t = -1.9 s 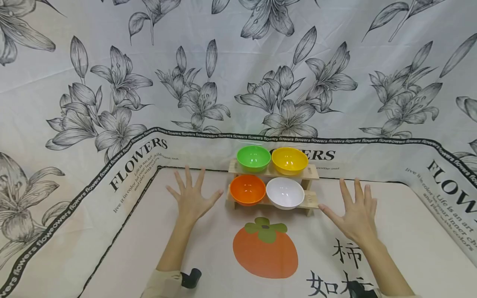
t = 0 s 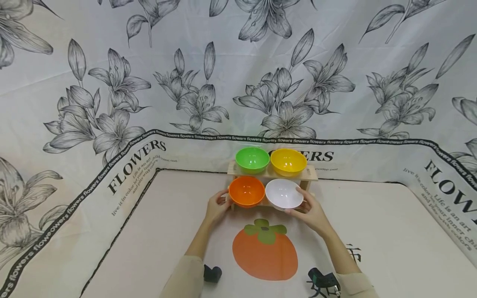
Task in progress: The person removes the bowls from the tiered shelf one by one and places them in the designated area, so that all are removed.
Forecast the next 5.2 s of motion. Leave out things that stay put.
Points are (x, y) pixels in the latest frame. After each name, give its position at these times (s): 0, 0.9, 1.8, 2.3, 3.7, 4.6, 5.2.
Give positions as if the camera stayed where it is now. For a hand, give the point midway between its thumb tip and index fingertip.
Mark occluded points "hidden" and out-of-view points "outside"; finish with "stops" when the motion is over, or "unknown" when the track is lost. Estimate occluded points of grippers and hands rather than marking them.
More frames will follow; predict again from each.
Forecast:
white bowl: (284, 194) (287, 197) (282, 223) (266, 230) (239, 233) stops
right hand: (299, 198) (302, 203) (297, 227) (282, 234) (255, 235) (275, 202) (269, 195)

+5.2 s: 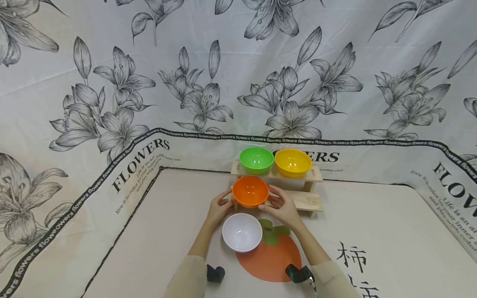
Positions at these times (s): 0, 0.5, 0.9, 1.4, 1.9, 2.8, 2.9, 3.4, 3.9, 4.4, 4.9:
orange bowl: (250, 191) (250, 192) (255, 192) (263, 196) (274, 205) (281, 227) (281, 229) (283, 233) stops
right hand: (273, 195) (266, 198) (269, 199) (278, 205) (289, 212) (297, 233) (297, 234) (299, 238) (298, 238) (306, 221) (316, 179)

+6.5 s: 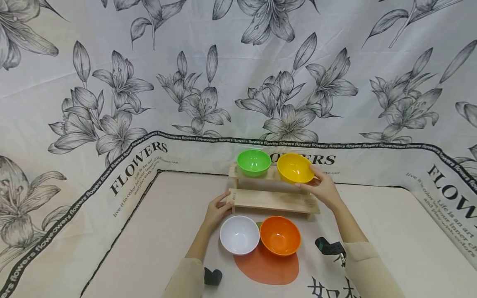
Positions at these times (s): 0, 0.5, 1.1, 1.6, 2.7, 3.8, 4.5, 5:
yellow bowl: (295, 168) (302, 182) (315, 200) (323, 218) (325, 233) (320, 235) (320, 236) (307, 229)
right hand: (309, 173) (318, 186) (330, 205) (338, 223) (340, 237) (336, 239) (338, 237) (338, 209)

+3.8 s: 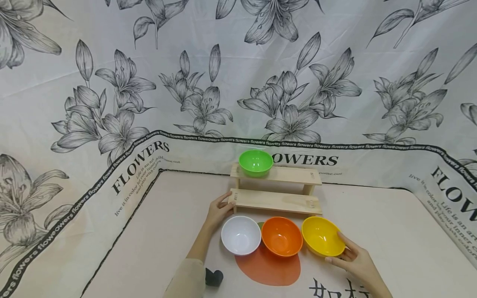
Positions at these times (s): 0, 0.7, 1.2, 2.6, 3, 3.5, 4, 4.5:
right hand: (338, 241) (340, 239) (340, 211) (297, 169) (287, 168) (275, 166) (276, 169) (270, 168)

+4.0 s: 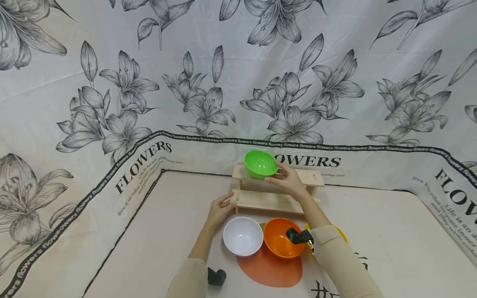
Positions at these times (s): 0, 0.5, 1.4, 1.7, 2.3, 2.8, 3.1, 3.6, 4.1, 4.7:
green bowl: (262, 164) (257, 164) (275, 173) (288, 177) (324, 199) (349, 214) (358, 222) (366, 231) (368, 235) (367, 239)
right hand: (278, 169) (273, 169) (291, 178) (303, 183) (340, 205) (365, 221) (375, 230) (385, 239) (384, 242) (383, 246)

